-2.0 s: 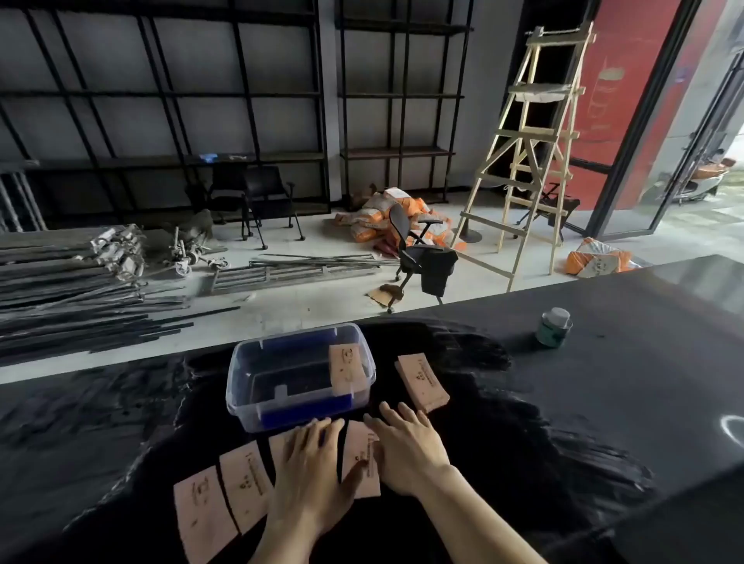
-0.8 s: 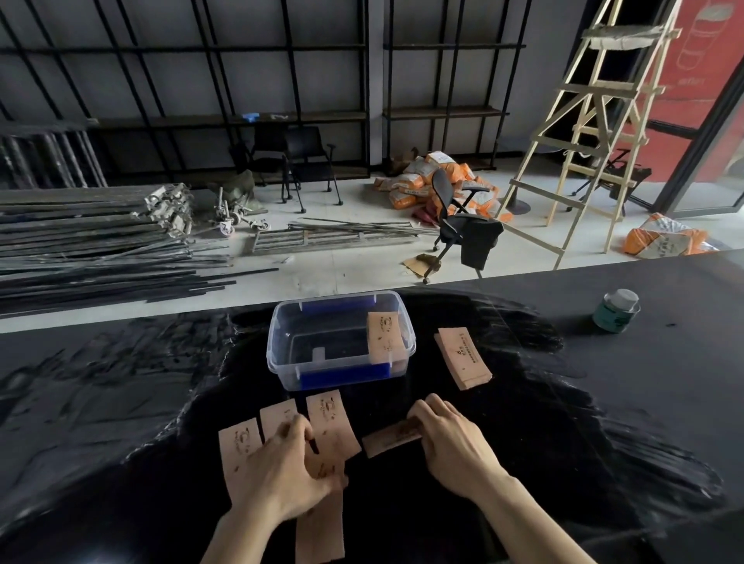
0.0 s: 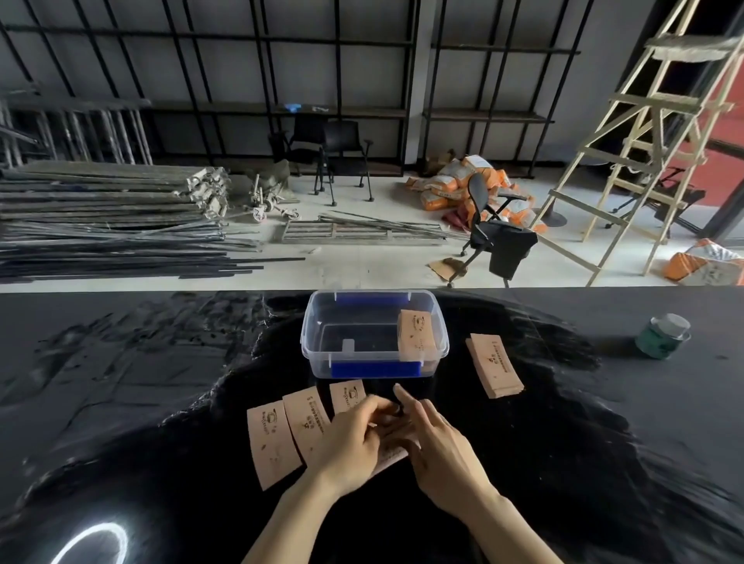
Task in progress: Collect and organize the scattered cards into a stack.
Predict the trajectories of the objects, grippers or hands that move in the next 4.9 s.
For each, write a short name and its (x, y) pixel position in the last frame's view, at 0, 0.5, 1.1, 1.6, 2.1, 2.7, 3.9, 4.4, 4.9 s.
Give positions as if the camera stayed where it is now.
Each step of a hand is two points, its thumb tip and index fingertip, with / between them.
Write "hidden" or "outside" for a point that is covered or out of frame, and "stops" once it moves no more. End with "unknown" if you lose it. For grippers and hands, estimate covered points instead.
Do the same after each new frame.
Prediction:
stack of tan cards: (391, 448) (403, 429) (417, 436) (418, 437) (417, 428) (374, 428) (370, 425) (345, 432) (377, 427)
tan printed card: (272, 443) (272, 443) (272, 443) (272, 443) (272, 443) (264, 411) (273, 415) (290, 422) hidden
tan printed card: (348, 398) (358, 393) (370, 403) (420, 404) hidden hidden hidden hidden hidden
left hand: (376, 429)/(397, 414) (380, 397)/(350, 386) (371, 434)/(354, 388) (395, 405)/(413, 386) (407, 437)/(417, 411) (328, 426)/(286, 399) (332, 403)/(321, 390) (294, 440)/(278, 395) (357, 422)/(375, 391)
right hand: (408, 445)/(397, 387) (429, 426)/(421, 409) (441, 421)/(432, 409) (444, 415)/(439, 393) (430, 421)/(419, 395) (395, 407)/(385, 401) (396, 417)/(387, 405) (367, 417)/(362, 411) (374, 428)/(374, 397)

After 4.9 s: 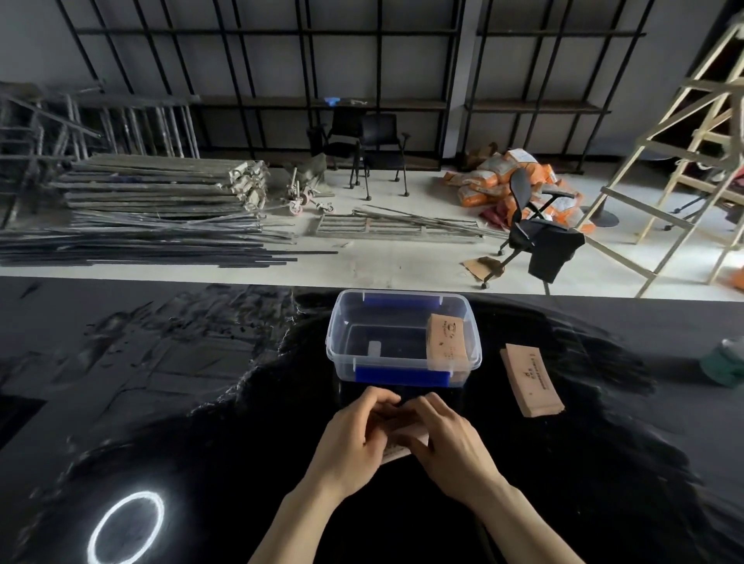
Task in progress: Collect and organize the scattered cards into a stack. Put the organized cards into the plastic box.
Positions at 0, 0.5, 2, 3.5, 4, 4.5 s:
stack of tan cards: (400, 438) (407, 432) (526, 378) (395, 420) (408, 421) (421, 423)
left hand: (379, 431)/(400, 401) (410, 434)/(407, 412) (528, 374)/(499, 375) (366, 397)/(387, 404) unknown
right hand: (397, 439)/(399, 406) (412, 432)/(407, 409) (540, 376)/(551, 363) (452, 394)/(400, 394) unknown

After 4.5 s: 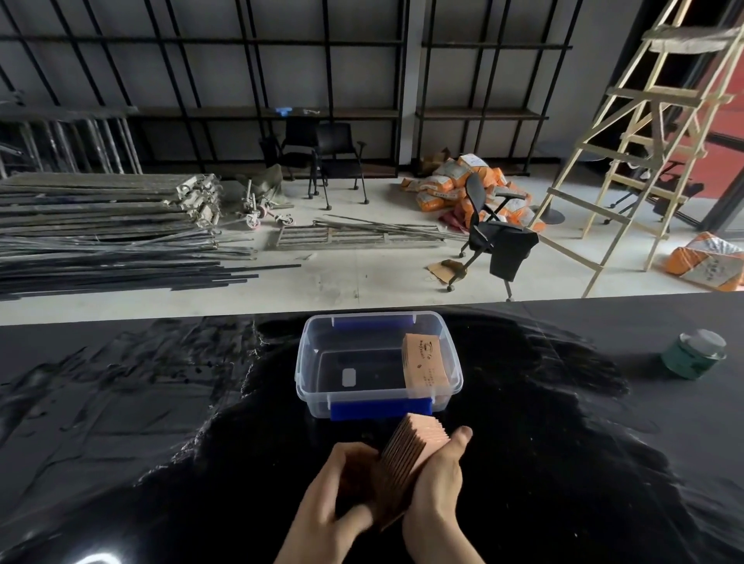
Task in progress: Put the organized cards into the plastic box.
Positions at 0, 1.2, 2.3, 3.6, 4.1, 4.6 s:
stack of tan cards: (407, 463) (380, 483) (385, 478) (334, 396) (342, 385) (377, 374)
left hand: (389, 512)/(388, 467) (334, 441)/(354, 436) (383, 500)/(399, 447) (328, 386)/(333, 390) (336, 373)/(341, 379) (377, 367)/(367, 376)
right hand: (428, 450)/(374, 475) (419, 435)/(410, 466) (413, 435)/(408, 462) (374, 411)/(376, 366) (366, 469)/(367, 407) (490, 415)/(499, 380)

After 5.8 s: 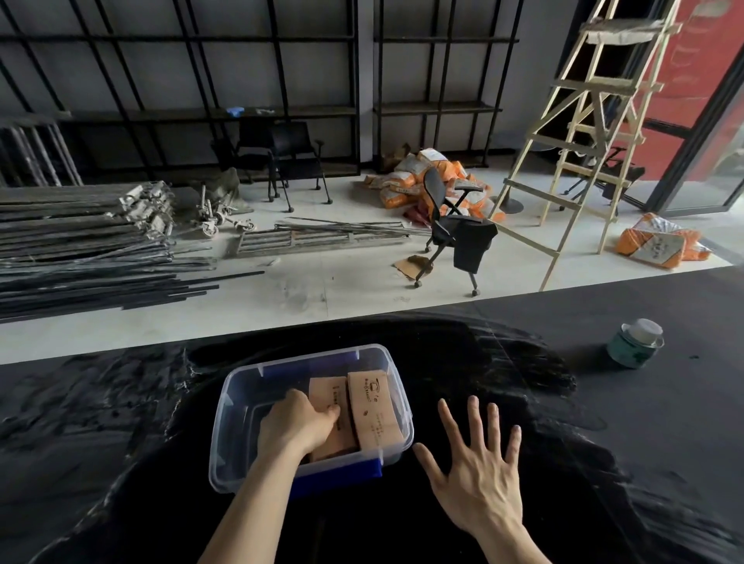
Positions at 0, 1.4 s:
left hand: (334, 404)/(313, 409) (338, 396)/(314, 374)

